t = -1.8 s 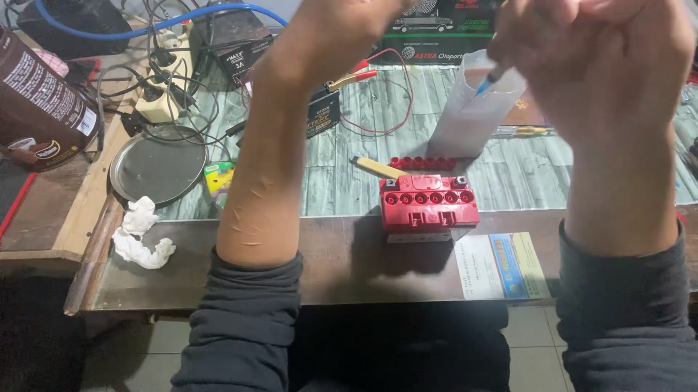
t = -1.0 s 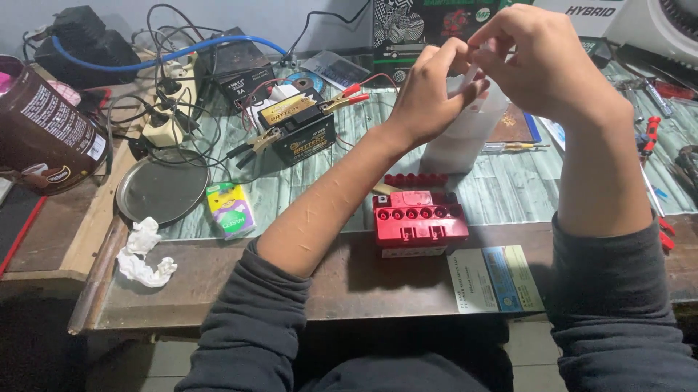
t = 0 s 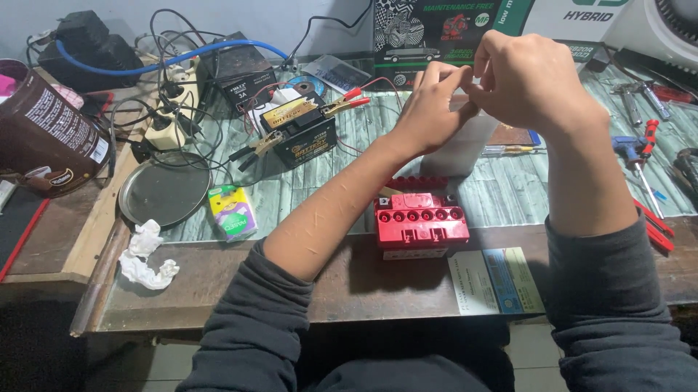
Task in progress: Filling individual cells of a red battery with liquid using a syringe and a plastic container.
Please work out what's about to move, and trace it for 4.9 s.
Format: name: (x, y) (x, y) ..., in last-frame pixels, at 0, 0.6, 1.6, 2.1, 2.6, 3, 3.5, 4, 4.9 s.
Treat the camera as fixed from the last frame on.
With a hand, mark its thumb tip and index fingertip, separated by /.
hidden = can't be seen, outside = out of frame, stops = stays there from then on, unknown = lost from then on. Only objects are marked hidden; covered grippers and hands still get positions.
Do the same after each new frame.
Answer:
clear plastic syringe: (471, 87) (476, 74) (479, 71) (479, 71) (479, 70) (479, 70) (477, 75) stops
left hand: (481, 99)/(478, 81) (480, 94)/(467, 93) (478, 100)/(471, 95) (475, 101)/(470, 98) stops
right hand: (469, 82)/(484, 78) (463, 79)/(489, 47) (471, 84)/(498, 38) (475, 83)/(500, 39) (478, 80)/(501, 36) (481, 77)/(500, 35) (482, 73)/(502, 34) (485, 70)/(507, 31) (482, 66)/(514, 15)

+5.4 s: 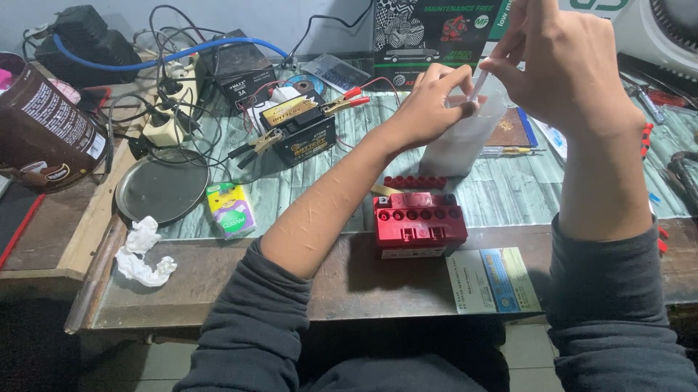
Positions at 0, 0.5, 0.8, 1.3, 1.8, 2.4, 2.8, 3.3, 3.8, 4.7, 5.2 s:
clear plastic syringe: (481, 79) (482, 79) (478, 81) (479, 74) (471, 88) (472, 94) (467, 107) (511, 72) (520, 63) (531, 130) (567, 114)
left hand: (479, 103)/(469, 102) (481, 103)/(469, 103) (488, 103)/(469, 101) (480, 85)/(465, 69) (464, 95)/(466, 78) (461, 95)/(458, 67) (457, 98)/(460, 82) (493, 110)/(498, 82) (509, 85)/(502, 74) (527, 149)/(548, 65) (540, 157)/(554, 63)
right hand: (484, 64)/(520, 20) (486, 64)/(523, 22) (486, 69)/(510, 39) (485, 67)/(510, 42) (470, 90)/(487, 67) (466, 79)/(488, 64) (463, 106)/(487, 88) (515, 25)/(524, 16) (591, 37)/(561, 33) (596, 118)/(537, 115) (566, 144)/(543, 113)

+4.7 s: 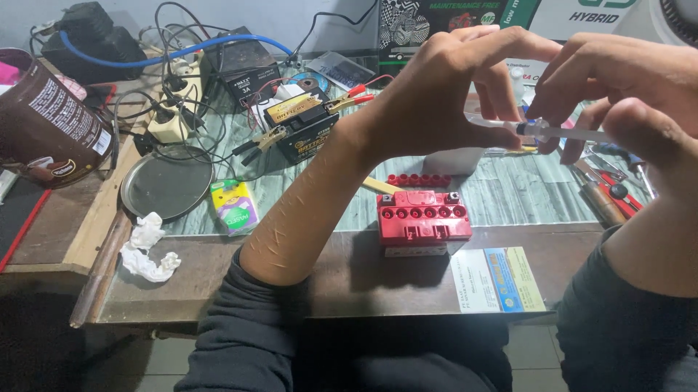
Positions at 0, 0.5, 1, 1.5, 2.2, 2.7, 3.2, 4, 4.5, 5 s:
clear plastic syringe: (537, 130) (573, 113) (549, 67) (539, 137) (511, 166) (459, 165) (449, 174) (442, 171) (459, 182) (452, 185)
left hand: (532, 148)/(555, 63) (545, 156)/(560, 62) (419, 32)/(409, 32) (365, 58)/(353, 64) (369, 67)/(359, 75) (371, 70)/(360, 79) (372, 74)/(359, 79) stops
right hand: (603, 117)/(543, 114) (571, 143)/(548, 112) (578, 63)/(543, 90) (645, 84)/(553, 139) (596, 124)/(528, 175) (481, 160)/(457, 183) (424, 187)/(457, 151) (432, 182)/(422, 157) (443, 179)/(500, 141) (442, 190)/(476, 155)

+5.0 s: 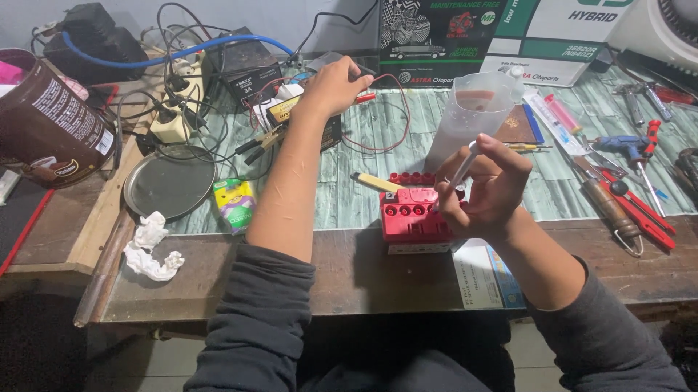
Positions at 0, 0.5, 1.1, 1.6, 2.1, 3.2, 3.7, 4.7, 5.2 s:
clear plastic syringe: (453, 182) (450, 179) (453, 166) (460, 160) (456, 164) (454, 169) (453, 170) (444, 176) (444, 176)
right hand: (443, 187)/(476, 152) (448, 186)/(478, 148) (448, 182)/(473, 111) (456, 173)/(488, 108) (451, 179)/(481, 113) (451, 179)/(480, 124) (448, 178)/(479, 124) (436, 181)/(450, 132) (439, 182)/(450, 130)

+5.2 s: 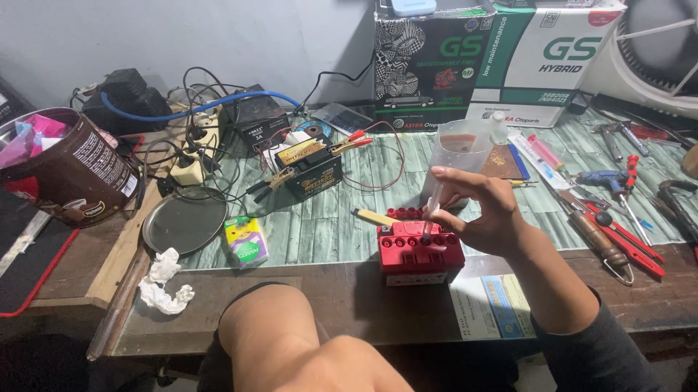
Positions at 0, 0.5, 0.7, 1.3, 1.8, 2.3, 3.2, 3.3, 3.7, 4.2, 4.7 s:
right hand: (429, 213)/(434, 166) (427, 213)/(432, 168) (426, 211)/(437, 170) (428, 209)/(447, 168) (430, 206)/(440, 164) (432, 209)/(450, 170) (431, 209)/(447, 173) (431, 209)/(447, 174) (429, 207)/(433, 175) (427, 210)/(430, 179) (428, 210)/(429, 180)

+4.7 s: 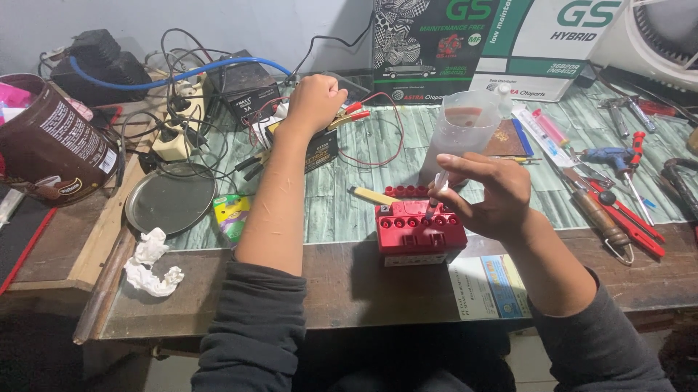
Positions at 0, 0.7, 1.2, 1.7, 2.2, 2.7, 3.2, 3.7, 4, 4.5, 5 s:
clear plastic syringe: (437, 188) (437, 189) (436, 190) (434, 192) (431, 193) (432, 192) (535, 90) (495, 63) (483, 92) stops
left hand: (342, 94)/(329, 107) (342, 93)/(330, 107) (342, 92)/(333, 106) (342, 94)/(332, 107) (342, 94)/(332, 107) (343, 93)/(330, 106) (347, 82)/(328, 92) (475, 114)/(476, 93) (473, 123)/(493, 92) (472, 132)/(495, 88) (471, 134)/(491, 98)
right hand: (433, 191)/(436, 158) (434, 189)/(435, 160) (434, 190)/(436, 162) (434, 189)/(432, 165) (429, 190)/(426, 170) (428, 185)/(426, 171) (548, 62)/(575, 47) (489, 54)/(504, 42) (490, 67)/(497, 70) (487, 65)/(496, 72) (480, 81)/(502, 83)

